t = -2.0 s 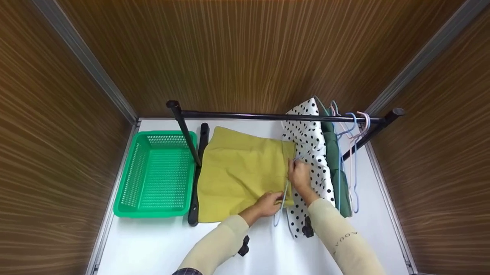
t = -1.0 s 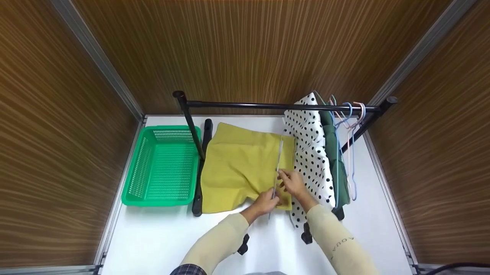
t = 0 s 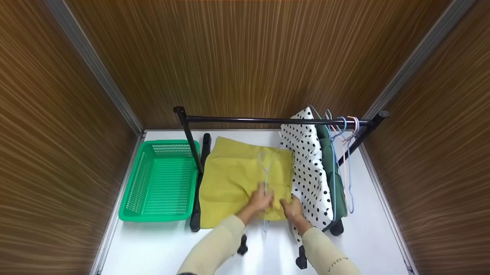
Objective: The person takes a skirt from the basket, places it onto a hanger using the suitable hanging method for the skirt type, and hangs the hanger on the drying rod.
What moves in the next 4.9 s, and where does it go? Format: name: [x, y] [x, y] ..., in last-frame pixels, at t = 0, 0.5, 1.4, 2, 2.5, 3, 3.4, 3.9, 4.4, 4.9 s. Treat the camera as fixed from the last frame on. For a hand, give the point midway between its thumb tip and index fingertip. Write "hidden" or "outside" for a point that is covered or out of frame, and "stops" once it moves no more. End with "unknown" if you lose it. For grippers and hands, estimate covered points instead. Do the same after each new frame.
mustard yellow skirt: [245, 181] [245, 177] [246, 177] [252, 184] [256, 186] [257, 189] [257, 191] [256, 191] stops
left hand: [275, 186] [282, 166] [268, 171] [266, 173] [263, 175] [260, 174] [260, 174] [260, 172] [263, 171] [267, 165]
right hand: [289, 196] [289, 192] [291, 181] [298, 186] [304, 187] unknown

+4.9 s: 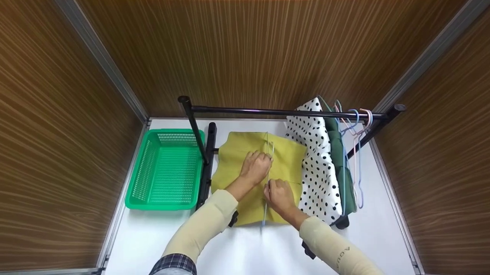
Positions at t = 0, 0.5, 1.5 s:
mustard yellow skirt: [260, 178] [257, 179] [279, 158]
light blue hanger: [268, 176] [273, 171] [303, 154]
left hand: [273, 156] [267, 155] [231, 153]
right hand: [273, 184] [278, 178] [307, 163]

